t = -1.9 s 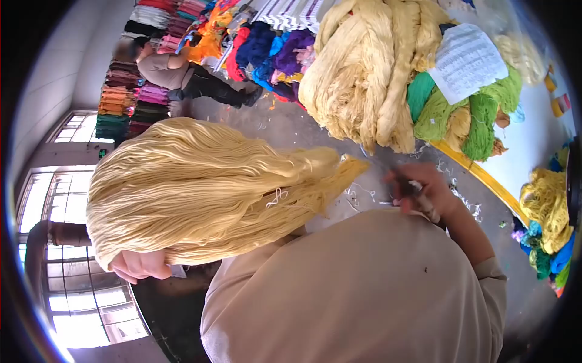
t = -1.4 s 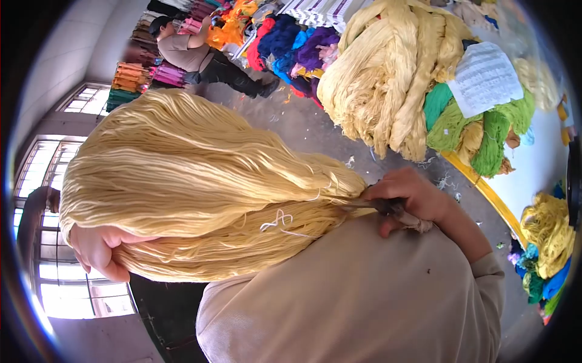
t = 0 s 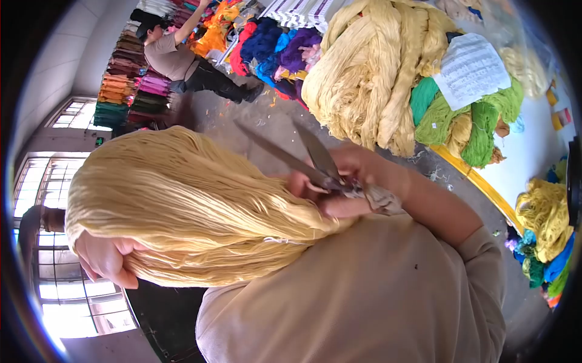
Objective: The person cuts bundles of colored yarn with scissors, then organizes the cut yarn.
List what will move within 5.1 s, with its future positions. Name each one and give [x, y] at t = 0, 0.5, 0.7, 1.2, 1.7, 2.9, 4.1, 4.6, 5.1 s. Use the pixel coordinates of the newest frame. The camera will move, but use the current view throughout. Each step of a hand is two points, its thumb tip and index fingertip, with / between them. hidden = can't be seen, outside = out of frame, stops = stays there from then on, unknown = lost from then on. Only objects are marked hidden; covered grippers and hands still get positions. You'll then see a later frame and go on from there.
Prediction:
pale yellow yarn skein: [177, 204] [206, 142] [241, 164] [298, 177] [359, 204] [403, 12] [454, 17] stops
large metal scissors: [335, 183] [471, 215] [500, 199] [516, 207] stops
printed paper sheet: [471, 70] [471, 70] [471, 70] [471, 70] [471, 70] [471, 70] [487, 88] [534, 123] [524, 123]
bunch of green and mixed-color yarn skeins: [466, 123] [466, 123] [466, 123] [466, 123] [466, 123] [466, 123] [494, 110] [512, 134] [525, 131]
left hand: [97, 256]/[93, 271] [93, 163]/[88, 174] [140, 101]/[137, 73] [191, 88]/[186, 27] [234, 162]/[272, 65] [381, 45]/[383, 46] [498, 84]/[490, 61] [539, 113]/[524, 86] [523, 95]/[521, 91]
right hand: [323, 210]/[301, 185] [475, 199]/[470, 197] [500, 194]/[501, 200] [491, 164]/[493, 164] [457, 169]/[456, 165] [511, 44]/[514, 40] [503, 120]/[496, 121] [524, 173]/[517, 172] [540, 164]/[539, 165]

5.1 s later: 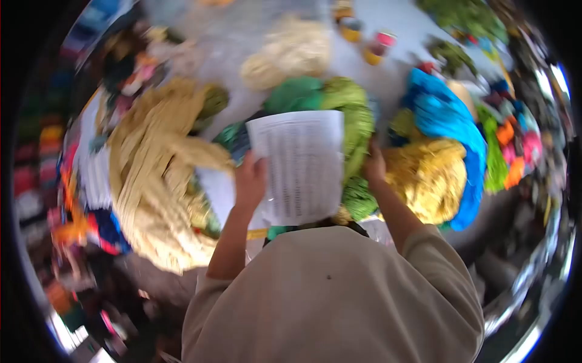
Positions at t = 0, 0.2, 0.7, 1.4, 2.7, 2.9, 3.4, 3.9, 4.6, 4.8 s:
printed paper sheet: [298, 166] [323, 159] [454, 167] stops
bunch of green and mixed-color yarn skeins: [323, 136] [335, 150] [335, 150] [335, 150] [308, 154] [309, 153] [299, 148] [325, 144] [260, 160] [262, 159]
left hand: [265, 161]/[262, 155] [298, 151]/[300, 142] [431, 203]/[441, 191] outside [273, 169]/[251, 148] [281, 169]/[254, 142] [268, 160]/[247, 145] [284, 177]/[281, 157] [242, 193]/[247, 189] [236, 195]/[240, 189]
right hand: [364, 153]/[366, 149] [377, 162]/[373, 149] [480, 184]/[485, 179] [469, 223]/[480, 223] [321, 169]/[329, 157] [341, 162]/[348, 152] [314, 142]/[311, 141] [331, 157]/[332, 149] [252, 180]/[260, 149] [254, 182]/[256, 152]

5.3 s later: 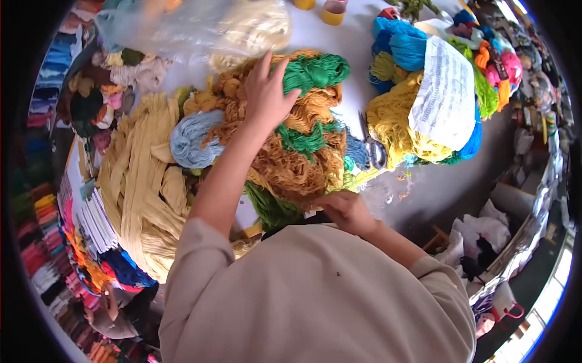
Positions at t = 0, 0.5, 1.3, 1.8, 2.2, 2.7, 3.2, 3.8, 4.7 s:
bunch of green and mixed-color yarn skeins: [277, 136] [280, 137] [267, 140] [267, 125] stops
orange-brown yarn skein: [311, 107] [301, 94] [315, 59] outside [294, 251] [243, 257] [281, 242] [293, 214] [317, 174]
left hand: [293, 92]/[283, 62] [254, 84]/[222, 78] [264, 175]/[248, 157] [251, 188]/[231, 175] [261, 312]/[269, 321] [234, 312]/[214, 307] [214, 290]/[202, 280] [214, 247]/[187, 230] [258, 128]/[245, 114]
right hand: [325, 209]/[319, 204] [362, 146]/[362, 136] [344, 47]/[337, 37] unknown

